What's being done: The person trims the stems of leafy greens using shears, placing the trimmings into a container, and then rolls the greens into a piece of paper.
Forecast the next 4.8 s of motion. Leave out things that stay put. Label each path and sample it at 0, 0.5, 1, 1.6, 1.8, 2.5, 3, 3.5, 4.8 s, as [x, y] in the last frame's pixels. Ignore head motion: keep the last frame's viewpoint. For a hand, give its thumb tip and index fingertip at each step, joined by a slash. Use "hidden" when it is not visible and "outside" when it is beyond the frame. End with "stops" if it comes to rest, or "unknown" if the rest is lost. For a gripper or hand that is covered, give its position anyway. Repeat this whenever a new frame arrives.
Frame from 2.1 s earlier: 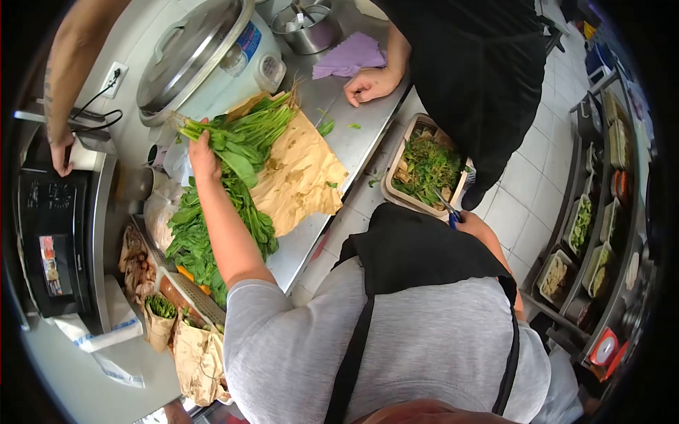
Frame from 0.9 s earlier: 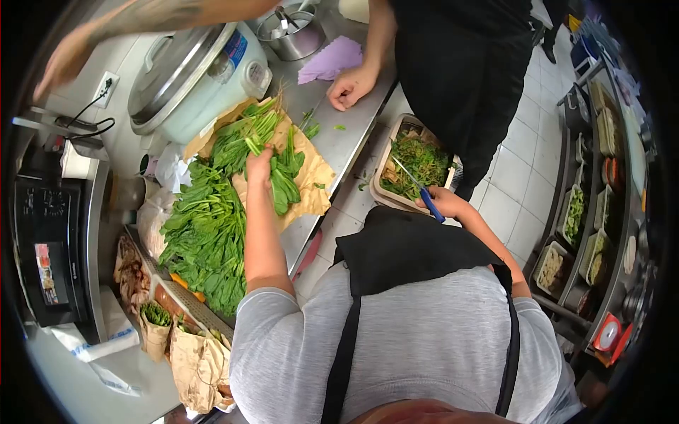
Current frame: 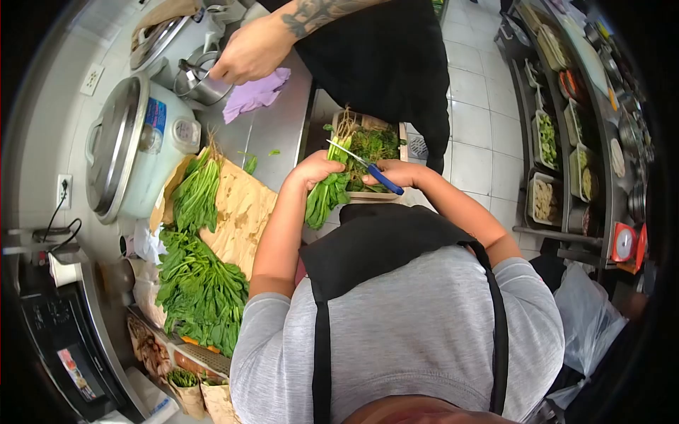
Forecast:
blue-handled shears: [370, 169] [398, 162] [381, 146] [314, 151] [326, 137] [353, 118] [348, 137] [346, 121] [370, 132]
bunch of leafy greens: [330, 180] [347, 173] [339, 180] [312, 185] [311, 183] [329, 175] [321, 165] [319, 177] [284, 175]
left hand: [343, 168]/[347, 164] [360, 152]/[363, 148] [337, 151]/[337, 156] [297, 154]/[305, 149] [303, 161]/[306, 153] [324, 144]/[323, 140] [300, 136]/[302, 132] [320, 142]/[321, 142] [263, 145]/[267, 140]
right hand: [363, 180]/[379, 183] [390, 175]/[397, 174] [371, 153]/[375, 147] [316, 167]/[318, 155] [319, 153]/[321, 147] [344, 132]/[345, 125] [345, 150]/[349, 143] [350, 130]/[352, 122] [368, 138]/[371, 134]

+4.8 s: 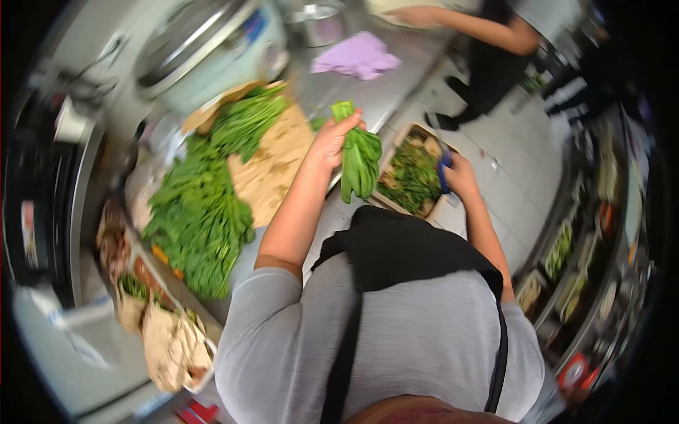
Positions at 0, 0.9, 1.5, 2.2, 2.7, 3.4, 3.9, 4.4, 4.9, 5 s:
blue-handled shears: [445, 161] [420, 169] [424, 192] [423, 202] [415, 194] [423, 205] [410, 194] [352, 158] [328, 140] [330, 136]
bunch of leafy greens: [356, 154] [225, 209] hidden hidden hidden hidden hidden hidden hidden hidden
bunch of leafy greens: hidden hidden hidden hidden hidden [258, 120] [255, 122] [246, 122] [231, 131] [208, 131]
left hand: [356, 116]/[359, 113] [235, 178]/[210, 181] [256, 106]/[252, 96] [254, 80]/[251, 78] [259, 107]/[255, 99] [267, 114]/[262, 105] [286, 131]/[275, 118] [243, 98]/[242, 93] [215, 115]/[216, 107] [186, 114]/[189, 107]
right hand: [441, 165]/[443, 163] [413, 179]/[421, 179] [421, 202]/[426, 203] [421, 211]/[426, 214] [413, 205]/[420, 204] [419, 215]/[426, 214] [406, 205]/[414, 204] [343, 171]/[354, 169] [315, 141]/[330, 151] [318, 137]/[331, 150]

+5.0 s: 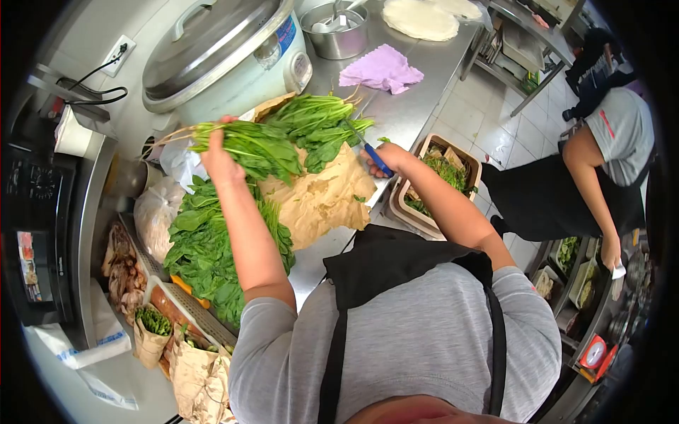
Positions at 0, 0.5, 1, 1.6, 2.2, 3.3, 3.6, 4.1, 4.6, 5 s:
blue-handled shears: [370, 152] [411, 174] [455, 206] [482, 205] [483, 207] [492, 161] [498, 161] [472, 158] [487, 156] [490, 160]
bunch of leafy greens: [249, 146] [333, 174] [348, 152] [445, 182] [431, 178] [455, 184] [447, 170] [450, 176] [437, 170] [379, 121]
left hand: [222, 127]/[225, 118] [369, 169]/[351, 148] [361, 147]/[355, 141] [468, 183]/[468, 181] [447, 177]/[440, 171] [468, 162]/[469, 160] [438, 131]/[442, 131] [460, 139]/[455, 141] [421, 120]/[424, 132] [396, 121]/[390, 103]
right hand: [359, 153]/[371, 166] [402, 175]/[404, 189] [449, 213]/[448, 218] [474, 206]/[473, 214] [478, 204]/[474, 224] [479, 168]/[479, 167] [486, 168]/[486, 169] [464, 164]/[466, 159] [477, 162]/[483, 164] [478, 164]/[481, 163]

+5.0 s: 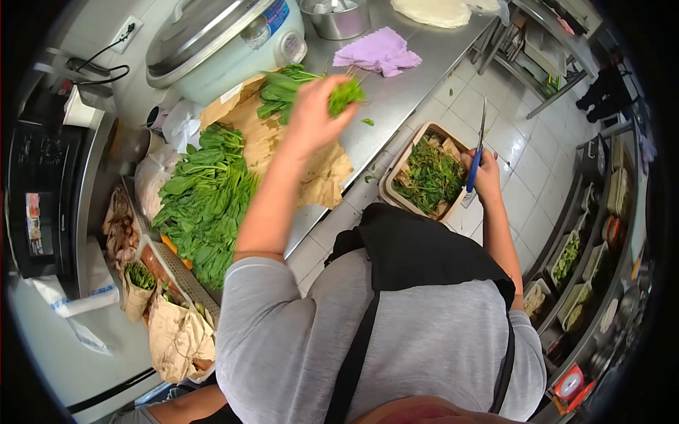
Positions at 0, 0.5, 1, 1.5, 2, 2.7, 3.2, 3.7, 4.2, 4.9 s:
blue-handled shears: [477, 154] [452, 165] [430, 183] [440, 189] [441, 143] [464, 149] [472, 142] [457, 200] [462, 198] [471, 199]
bunch of leafy greens: [334, 101] [277, 166] [277, 166] [277, 166] hidden hidden hidden hidden hidden hidden
bunch of leafy greens: [284, 90] [284, 90] [301, 90] [302, 89] [406, 152] [423, 172] [411, 171] [396, 150] [405, 149] [427, 167]
left hand: [356, 102]/[350, 83] [304, 131]/[293, 115] [331, 91]/[324, 80] [315, 86]/[309, 67] [425, 132]/[423, 121] [438, 143]/[441, 137] [433, 145]/[435, 143] [425, 150]/[420, 139] [439, 153]/[439, 150] [436, 133]/[436, 128]
right hand: [463, 156]/[468, 156] [438, 173]/[446, 174] [418, 192]/[429, 193] [428, 201]/[437, 202] [424, 144]/[433, 143] [444, 147]/[448, 150] [455, 146]/[455, 145] [443, 203]/[447, 217] [451, 197]/[452, 210] [459, 200]/[459, 209]

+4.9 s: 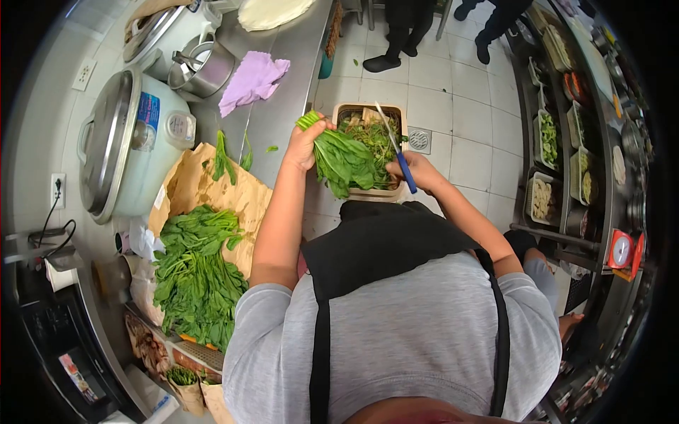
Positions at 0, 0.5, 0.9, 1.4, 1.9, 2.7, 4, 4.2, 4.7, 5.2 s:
blue-handled shears: [400, 156] [377, 137] [357, 155] [362, 150] [370, 100] [388, 102] [316, 133] [321, 138] [386, 129] [368, 161]
bunch of leafy greens: [337, 156] [270, 155] [216, 180] [242, 164] [307, 158] [336, 174] [241, 181] [247, 183] [225, 173] [208, 192]
small leafy sprig: [222, 158] [222, 158] [222, 158] [251, 135] [340, 143] hidden hidden hidden hidden hidden
left hand: [324, 122]/[323, 117] [258, 128]/[249, 125] [204, 156]/[196, 151] [246, 137]/[251, 135] [327, 127]/[326, 123] [348, 142]/[350, 135] [236, 165]/[234, 161] [271, 159]/[269, 156] [250, 143]/[250, 139] [219, 164]/[219, 163]
right hand: [386, 165]/[396, 171] [364, 149]/[372, 147] [346, 169]/[357, 169] [350, 164]/[359, 164] [354, 113]/[358, 111] [383, 113]/[392, 113] [315, 150]/[324, 145] [315, 153]/[322, 145] [377, 143]/[382, 139] [365, 176]/[370, 173]

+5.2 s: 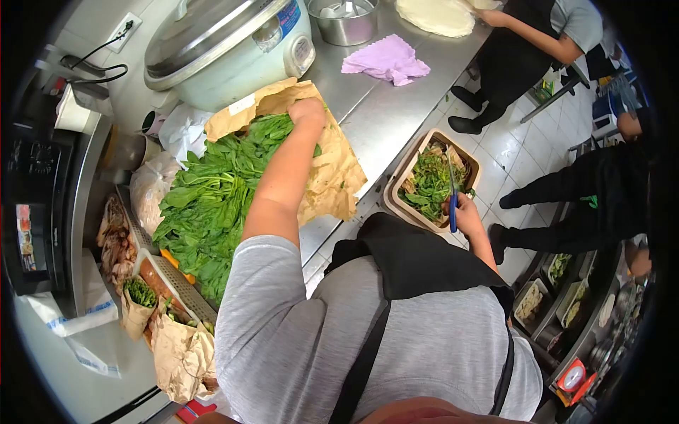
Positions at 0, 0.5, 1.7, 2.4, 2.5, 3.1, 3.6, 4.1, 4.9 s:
blue-handled shears: [453, 195] [473, 204] [439, 189] [483, 205] [486, 210] [441, 172] [458, 179] [489, 193] [355, 95]
bunch of leafy greens: [284, 129] [406, 158] [259, 129] stops
left hand: [317, 111]/[316, 110] [448, 176]/[450, 161] [263, 153]/[258, 157] [441, 153]/[430, 140] [433, 154]/[427, 147] [230, 200]/[227, 202] [370, 150]/[366, 146] [391, 181]/[388, 158] [311, 207]/[309, 196]
right hand: [444, 205]/[448, 205] [463, 214]/[466, 211] [432, 197]/[437, 198] [473, 207]/[477, 206] [476, 212]/[478, 212] [432, 182]/[438, 180] [450, 190]/[453, 188] [481, 197]/[483, 198] [361, 101]/[370, 99]

